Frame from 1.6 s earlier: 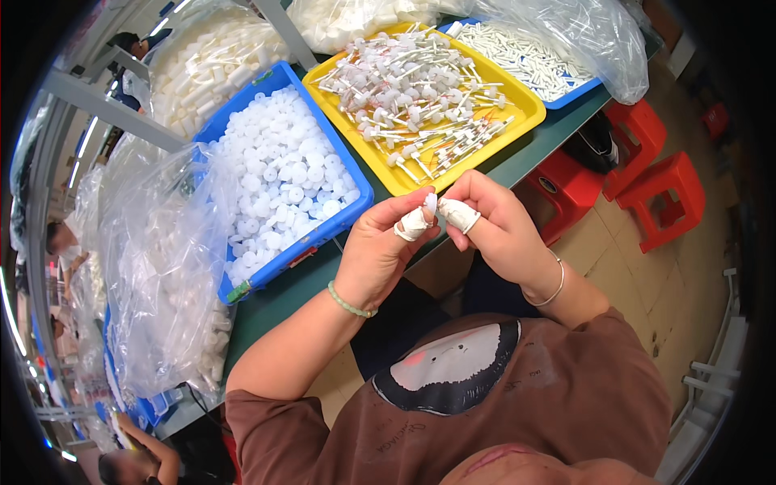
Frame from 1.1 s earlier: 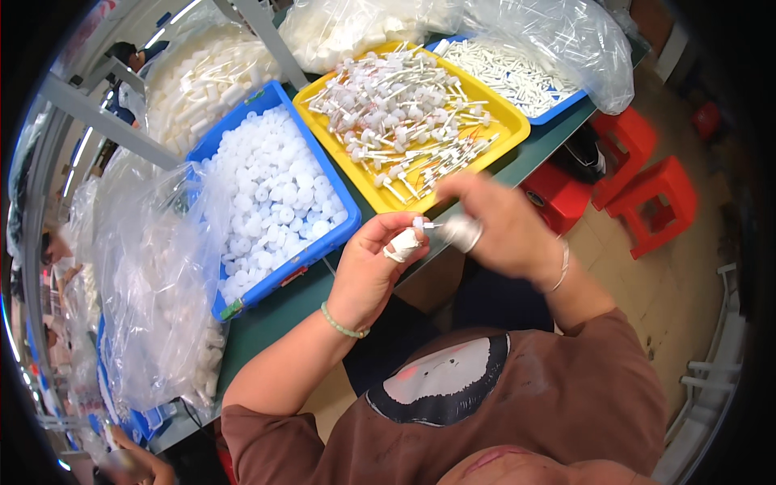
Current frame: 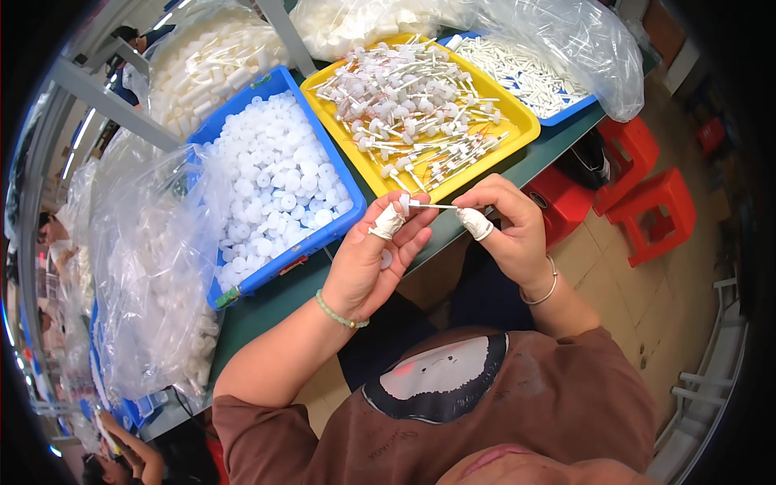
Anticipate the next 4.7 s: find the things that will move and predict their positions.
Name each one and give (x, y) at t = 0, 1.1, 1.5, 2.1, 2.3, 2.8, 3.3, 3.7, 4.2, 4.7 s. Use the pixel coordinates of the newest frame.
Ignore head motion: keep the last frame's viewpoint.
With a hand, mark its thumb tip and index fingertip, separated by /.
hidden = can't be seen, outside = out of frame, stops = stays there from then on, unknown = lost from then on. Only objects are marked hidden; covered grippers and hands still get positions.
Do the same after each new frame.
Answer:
thin white pin with metal spring: (433, 206) (429, 207) (426, 189) hidden hidden hidden hidden hidden hidden hidden
translucent round plastic cap: (384, 258) hidden hidden (424, 273) (431, 239) (428, 216) (419, 212) (426, 210) stops
left hand: (395, 206)/(408, 196) (406, 214)/(415, 197) (410, 209)/(426, 195) (425, 252)/(459, 235) (428, 245)/(449, 218) (416, 219)/(434, 197) (416, 223)/(422, 189) (414, 220)/(422, 193) (415, 224)/(420, 197) (417, 223)/(424, 202)
right hand: (465, 217)/(462, 204) (449, 216)/(438, 199) (446, 196)/(442, 191) (464, 139)/(451, 136) (463, 153)/(453, 152) (459, 113)/(451, 108) (451, 227)/(449, 209) (457, 225)/(445, 202) (456, 225)/(448, 206) (445, 232)/(444, 213)

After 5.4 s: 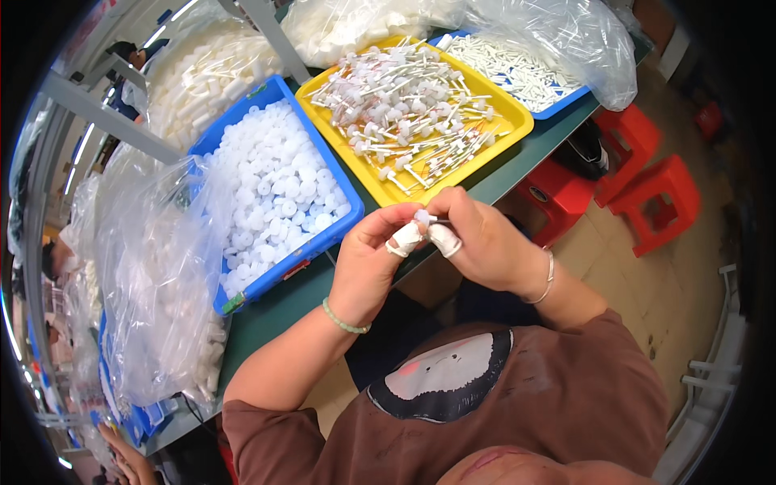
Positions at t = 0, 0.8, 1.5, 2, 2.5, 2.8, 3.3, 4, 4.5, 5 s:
handful of translucent plastic caps: hidden hidden hidden hidden hidden hidden hidden hidden (228, 162) (412, 233)
left hand: (415, 226)/(418, 208) (403, 217)/(410, 205) (405, 217)/(410, 204) (410, 221)/(416, 202) (410, 228)/(412, 185) (326, 191)/(312, 143) (320, 204)/(296, 169) (259, 146)/(270, 142) (205, 158)/(213, 147) (409, 188)/(445, 200)
right hand: (432, 236)/(438, 213) (523, 81)/(512, 69) (472, 224)/(460, 208) (453, 229)/(448, 197) (432, 94)/(429, 89) (410, 43)/(391, 33) (481, 187)/(470, 176) (474, 210)/(465, 203) (467, 211)/(457, 204) (482, 163)/(471, 152)

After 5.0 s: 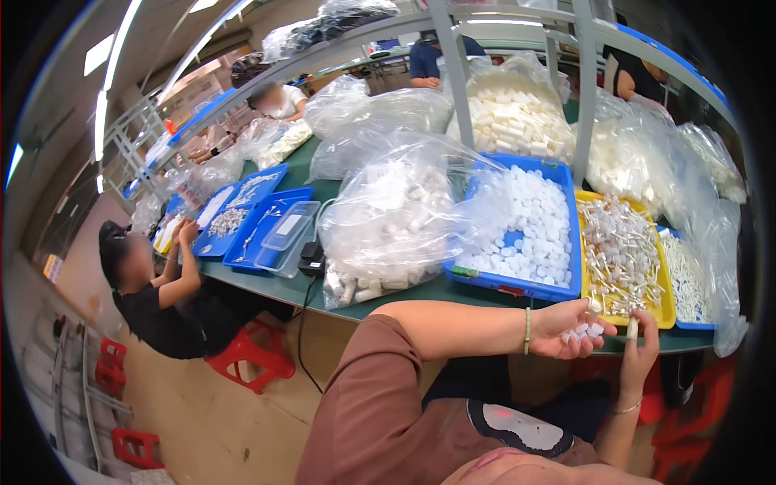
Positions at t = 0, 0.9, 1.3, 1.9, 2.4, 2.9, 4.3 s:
handful of translucent plastic caps: (582, 332) (558, 339) (556, 339) (556, 341) (559, 338) (563, 336) (554, 347)
left hand: (601, 306)/(610, 328) (584, 323)/(594, 320) (581, 318)/(592, 320) (583, 319)/(598, 319) (583, 310)/(595, 319) (585, 309)/(592, 319) (588, 324)/(592, 323)
right hand: (635, 326)/(635, 315) (642, 302)/(638, 293) (637, 302)/(636, 298) (642, 297)/(645, 291) (627, 308)/(622, 297) (611, 327)/(612, 314) (596, 346)/(604, 334)

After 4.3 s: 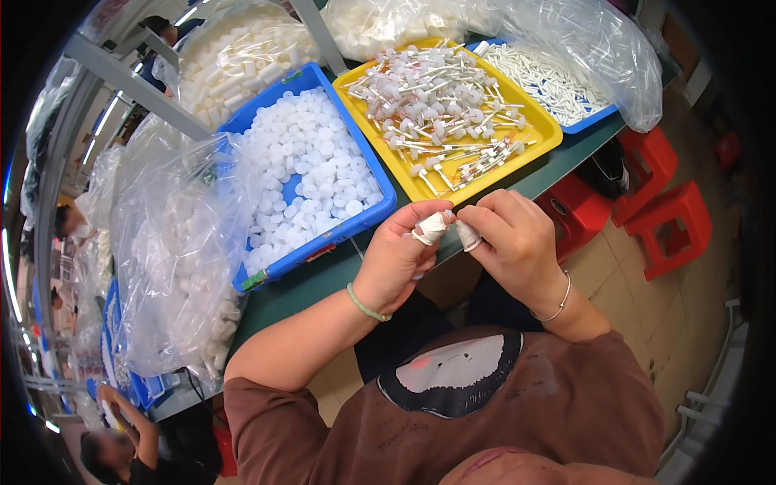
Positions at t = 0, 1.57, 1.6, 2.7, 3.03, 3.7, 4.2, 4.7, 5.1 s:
handful of translucent plastic caps: (417, 273) (405, 235) (405, 235) hidden hidden (413, 270) stops
translucent round plastic cap: (449, 217) (447, 217) (446, 216) (438, 215) (440, 213) (430, 208) (430, 207) (435, 206) hidden
thin white pin with metal spring: hidden hidden hidden (463, 222) (464, 219) (458, 212) (461, 211) (450, 205) hidden
left hand: (440, 218)/(448, 208) (441, 221)/(445, 213) (437, 220)/(442, 213) (434, 220)/(438, 214) (433, 215)/(442, 203) (424, 208)/(434, 198) (425, 206)/(433, 198) (431, 208)/(439, 199) (431, 214)/(447, 203)
right hand: (471, 234)/(471, 217) (454, 231)/(455, 223) (452, 228)/(452, 221) (553, 117)/(548, 98) (553, 105)/(545, 95) (494, 218)/(484, 198) (496, 226)/(487, 209) (470, 222)/(467, 200) (473, 156)/(467, 138)

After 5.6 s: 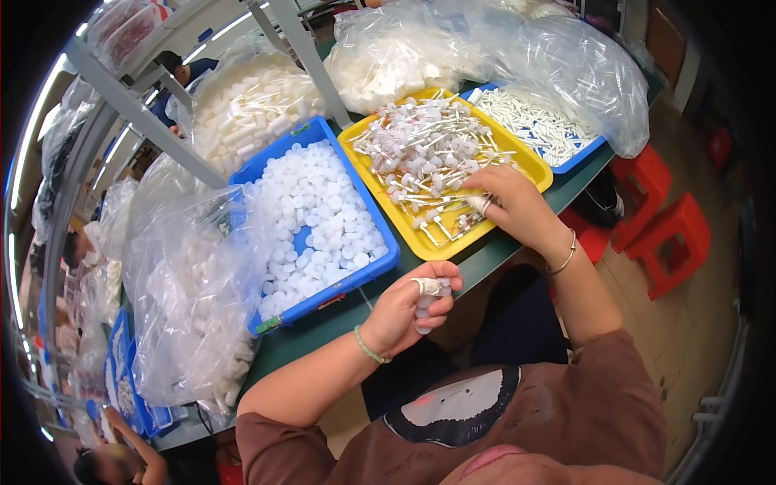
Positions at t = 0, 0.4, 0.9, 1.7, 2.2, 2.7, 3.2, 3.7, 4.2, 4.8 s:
handful of translucent plastic caps: (424, 312) (420, 293) (420, 293) (419, 296) (417, 297) (418, 295) (418, 295) (419, 313) (410, 285) (418, 314)
translucent round plastic cap: hidden (434, 264) (437, 263) (434, 250) (434, 251) (433, 248) (435, 248) (444, 260) (445, 264) (438, 258)
thin white pin with metal spring: hidden hidden hidden (464, 246) hidden hidden hidden (468, 263) stops
left hand: (438, 282)/(456, 271) (423, 259)/(451, 254) (423, 259)/(452, 255) (420, 254)/(438, 242) (416, 251)/(437, 242) (422, 251)/(437, 235) (426, 254)/(439, 237) (439, 268)/(446, 254) (441, 275)/(441, 262) (435, 263)/(437, 259)
right hand: (484, 202)/(470, 185) (480, 201)/(472, 199) (472, 192)/(465, 187) (481, 256)/(464, 236) (474, 284)/(457, 259) (475, 282)/(459, 257) (477, 279)/(461, 253) (461, 271)/(462, 254) (458, 271)/(456, 272) (532, 156)/(526, 134)

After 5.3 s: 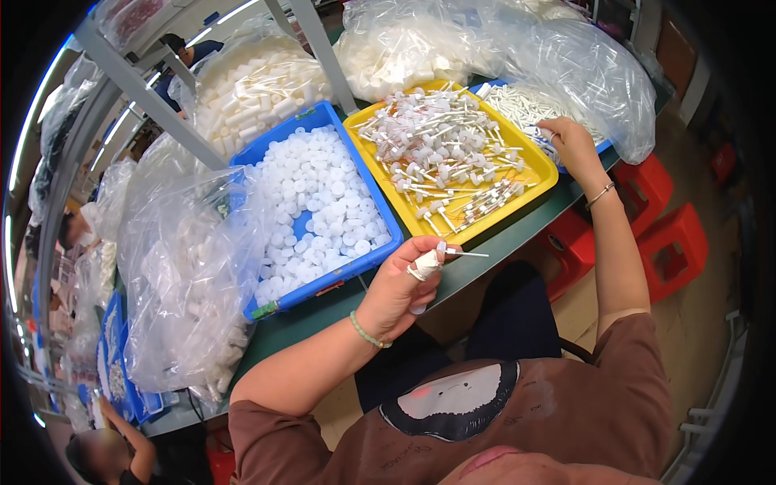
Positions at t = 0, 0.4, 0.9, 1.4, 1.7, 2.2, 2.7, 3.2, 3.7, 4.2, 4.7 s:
handful of translucent plastic caps: (418, 306) (419, 305) (419, 306) (419, 306) (419, 306) (417, 307) (423, 306) (422, 292) (415, 288) (414, 276) (426, 279)
thin white pin with metal spring: hidden hidden hidden hidden hidden hidden hidden hidden hidden (418, 310) (449, 273)
left hand: (436, 250)/(442, 247) (430, 252)/(435, 242) (432, 252)/(435, 245) (431, 252)/(434, 243) (434, 253)/(437, 246) (436, 256)/(440, 245) (432, 278)/(450, 265) (432, 267)/(451, 262) (417, 251)/(445, 244) (409, 244)/(424, 230) (420, 259)/(441, 240)
right hand: (550, 135)/(544, 123) (491, 249)/(483, 234) (493, 259)/(485, 243) (491, 263)/(481, 248) (489, 262)/(481, 247) (472, 257)/(467, 245) (459, 157)/(450, 148) (469, 193)/(463, 187) (476, 182)/(467, 170) (427, 319)/(422, 305) (457, 285)/(455, 265)

